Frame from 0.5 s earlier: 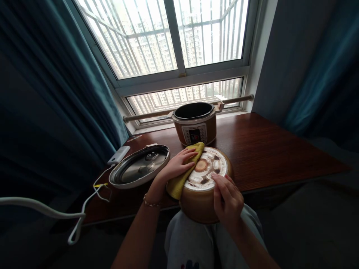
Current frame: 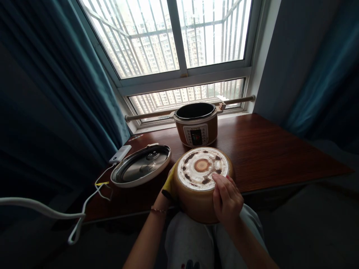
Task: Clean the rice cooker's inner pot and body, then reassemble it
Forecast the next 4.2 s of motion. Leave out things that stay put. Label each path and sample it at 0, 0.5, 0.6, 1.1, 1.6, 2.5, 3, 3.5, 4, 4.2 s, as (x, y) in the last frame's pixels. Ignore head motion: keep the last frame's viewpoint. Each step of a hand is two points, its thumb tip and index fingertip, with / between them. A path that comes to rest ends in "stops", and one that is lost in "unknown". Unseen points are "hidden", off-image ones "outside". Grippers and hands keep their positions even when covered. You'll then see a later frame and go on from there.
yellow cleaning cloth: (184, 176) (181, 181) (180, 183) (200, 180) (205, 179) (235, 172) (201, 212) (217, 205) (248, 171) (258, 162)
gold inner pot: (203, 183) (203, 183) (205, 184) (205, 183) (205, 182) (206, 183) (207, 182) (215, 179) (229, 159) (234, 154)
right hand: (217, 189)/(212, 177) (217, 189)/(211, 177) (217, 188)/(211, 176) (223, 190)/(216, 176) (208, 196)/(197, 185) (235, 166)/(232, 165) (208, 243)/(199, 224) (206, 228)/(204, 214) (237, 193)/(231, 186) (249, 176)/(247, 169)

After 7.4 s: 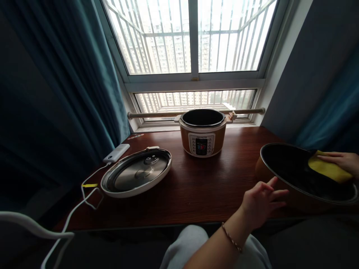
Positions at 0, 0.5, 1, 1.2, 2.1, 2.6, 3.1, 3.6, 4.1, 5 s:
yellow cleaning cloth: (329, 167) (268, 139) (225, 119) (228, 118) (216, 112) (233, 121) (257, 134) (255, 135) (253, 138) (253, 141)
gold inner pot: (303, 179) (307, 170) stops
rice cooker body: (203, 133) (203, 133) (201, 131) (202, 132) (205, 145) (211, 150) (217, 156) (214, 158) (211, 161) (212, 158)
left hand: (263, 186)/(272, 192) (252, 180)/(260, 188) (229, 165)/(238, 173) (221, 162)/(229, 168) (183, 151)/(173, 144) (183, 150)/(172, 142) (180, 153)/(172, 143) (177, 153)/(172, 144) (172, 143)/(166, 137) unknown

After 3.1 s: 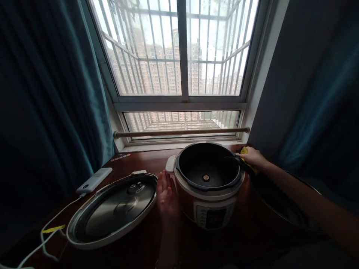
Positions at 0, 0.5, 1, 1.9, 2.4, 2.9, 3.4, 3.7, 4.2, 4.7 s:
yellow cleaning cloth: (245, 158) (244, 160) (241, 163) (242, 165) (242, 165) (239, 124) (211, 151) (223, 159) (229, 182) (214, 202)
rice cooker body: (209, 183) (206, 186) (203, 190) (203, 186) (203, 188) stops
left hand: (169, 187)/(161, 174) (166, 188)/(161, 176) (161, 176)/(155, 168) unknown
right hand: (237, 154)/(243, 154) (237, 157)/(242, 157) (237, 153)/(239, 157) (240, 151)/(241, 157) (240, 150)/(239, 157) (243, 113)/(237, 119) (207, 148)/(205, 149) (221, 154)/(219, 155) (215, 177)/(223, 182) (209, 184)/(216, 197)

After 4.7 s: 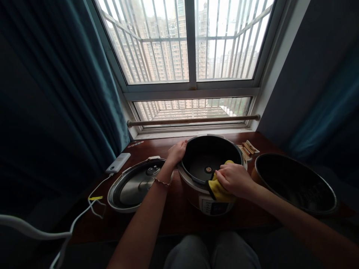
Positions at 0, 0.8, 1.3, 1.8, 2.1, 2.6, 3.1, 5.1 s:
yellow cleaning cloth: (222, 185) (199, 177) (186, 171) (190, 164) (197, 147) (205, 147) (186, 163) (200, 146)
left hand: (187, 141)/(186, 146) (220, 176)/(217, 160) (210, 178)/(205, 186) (191, 159)/(189, 162) (192, 150)/(198, 141) (194, 146)/(207, 142) (188, 170)/(187, 174) (187, 148)/(187, 146)

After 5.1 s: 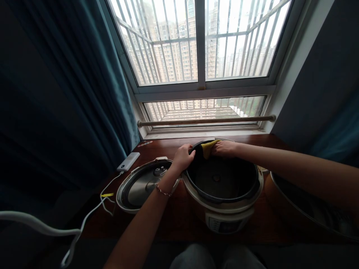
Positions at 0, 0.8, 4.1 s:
yellow cleaning cloth: (209, 148) (240, 181) (203, 185)
left hand: (195, 150)/(194, 148) (194, 150)/(194, 148) (207, 181)/(207, 181)
right hand: (218, 155)/(212, 158) (235, 193)/(238, 192) (235, 203)/(228, 204)

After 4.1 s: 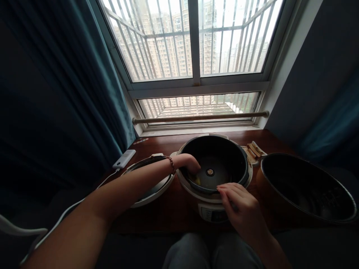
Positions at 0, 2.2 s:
left hand: (200, 176)/(201, 175) (201, 193)/(209, 185)

